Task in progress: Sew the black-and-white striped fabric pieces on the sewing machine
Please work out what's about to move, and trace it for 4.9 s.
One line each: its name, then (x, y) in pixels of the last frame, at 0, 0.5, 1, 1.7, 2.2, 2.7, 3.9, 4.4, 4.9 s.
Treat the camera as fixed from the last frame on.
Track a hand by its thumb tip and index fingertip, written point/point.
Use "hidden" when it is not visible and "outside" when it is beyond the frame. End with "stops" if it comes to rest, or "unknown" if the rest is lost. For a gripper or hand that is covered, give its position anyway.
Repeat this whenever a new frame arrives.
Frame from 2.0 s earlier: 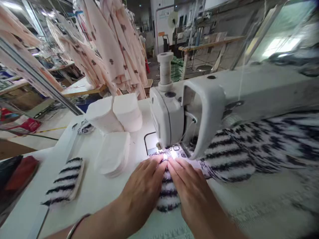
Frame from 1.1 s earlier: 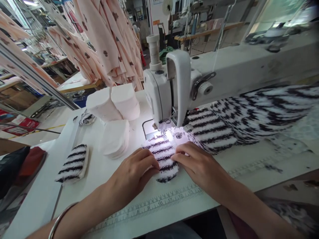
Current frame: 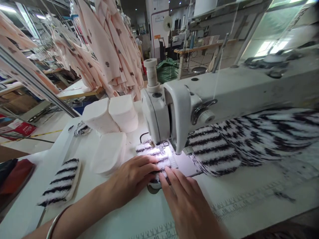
black-and-white striped fabric piece: (158, 161) (151, 151) (152, 162) (153, 167) (159, 169) (163, 167) (157, 163) stops
left hand: (154, 174)/(162, 168) (150, 162)/(159, 159) (152, 159)/(157, 161) (152, 162)/(156, 163) (154, 172)/(161, 167) (160, 175)/(162, 166) (163, 173)/(168, 173) (163, 187)/(173, 181) (160, 195)/(171, 183)
right hand: (173, 191)/(160, 174) (181, 175)/(161, 164) (176, 183)/(160, 162) (175, 185)/(158, 163) (180, 176)/(162, 167) (177, 171)/(164, 165) (192, 201)/(171, 181) (195, 203)/(172, 187) (191, 202)/(170, 179)

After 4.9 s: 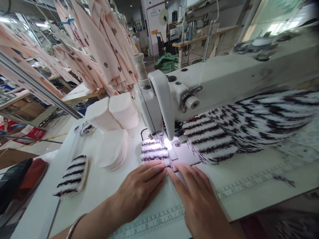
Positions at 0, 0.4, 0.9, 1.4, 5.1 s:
black-and-white striped fabric piece: (155, 154) (156, 156) (152, 148) (146, 136) (142, 217)
left hand: (160, 183)/(170, 172) (165, 188)/(172, 171) (159, 175)/(166, 159) (156, 159)/(157, 149) (114, 213)/(123, 196)
right hand: (190, 188)/(169, 169) (193, 186)/(172, 168) (183, 169)/(167, 156) (188, 168)/(169, 152) (133, 208)/(130, 188)

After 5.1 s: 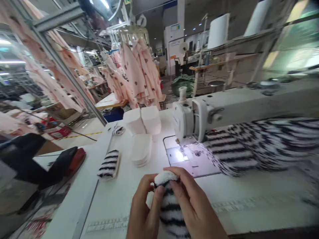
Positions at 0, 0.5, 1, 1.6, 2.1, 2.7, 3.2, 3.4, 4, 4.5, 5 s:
black-and-white striped fabric piece: (170, 202) (116, 165) stops
black-and-white striped fabric piece: (228, 153) (228, 153) (228, 153) (232, 171) (179, 177) (181, 184) (178, 184) (179, 183) (185, 177) (185, 174) (182, 171)
white lining piece: (142, 147) (142, 147) (152, 145) hidden hidden hidden hidden hidden hidden hidden hidden
left hand: (155, 187)/(157, 180) (131, 148)/(133, 147) (157, 146)/(153, 151) (227, 155)/(238, 161) (179, 166)/(176, 166) (177, 163)/(174, 164) (175, 161)/(170, 161) (175, 160)/(170, 160) (182, 168)/(190, 158) (181, 164)/(189, 157) (177, 175)/(179, 179)

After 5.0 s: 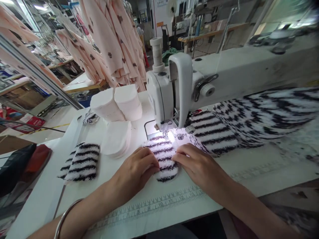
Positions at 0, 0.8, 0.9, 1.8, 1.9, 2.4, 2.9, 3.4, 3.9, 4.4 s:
black-and-white striped fabric piece: (163, 158) (163, 153) (162, 151) (154, 139) (154, 140) (154, 145) (157, 151) (164, 150) (158, 143) (157, 147)
left hand: (156, 166)/(158, 170) (162, 167)/(170, 162) (161, 164)/(168, 160) (158, 147)/(161, 145) (157, 145)/(159, 144) (155, 145)/(162, 142) (155, 147)/(161, 144) (159, 153)/(162, 149) (163, 160)/(166, 160) (156, 167)/(162, 163)
right hand: (182, 161)/(173, 164) (182, 187)/(170, 170) (183, 183)/(169, 167) (184, 149)/(166, 143) (183, 148)/(167, 142) (180, 161)/(164, 147) (174, 164)/(160, 147) (183, 150)/(166, 146) (202, 176)/(178, 158) (181, 179)/(164, 161)

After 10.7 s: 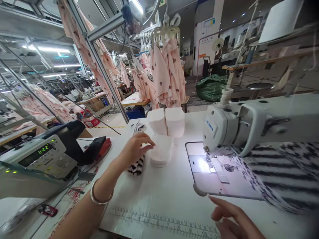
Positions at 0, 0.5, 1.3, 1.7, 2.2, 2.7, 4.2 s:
black-and-white striped fabric piece: (282, 181) (282, 181) (229, 210) (204, 193) (206, 198) (201, 197) (211, 190)
white lining piece: (161, 148) (174, 146) hidden hidden hidden hidden hidden
left hand: (150, 146)/(152, 145) (181, 149)/(177, 152) (237, 190)/(240, 194) (200, 181)/(199, 180) (200, 171)/(198, 170) (195, 169)/(193, 168) (206, 176)/(218, 167)

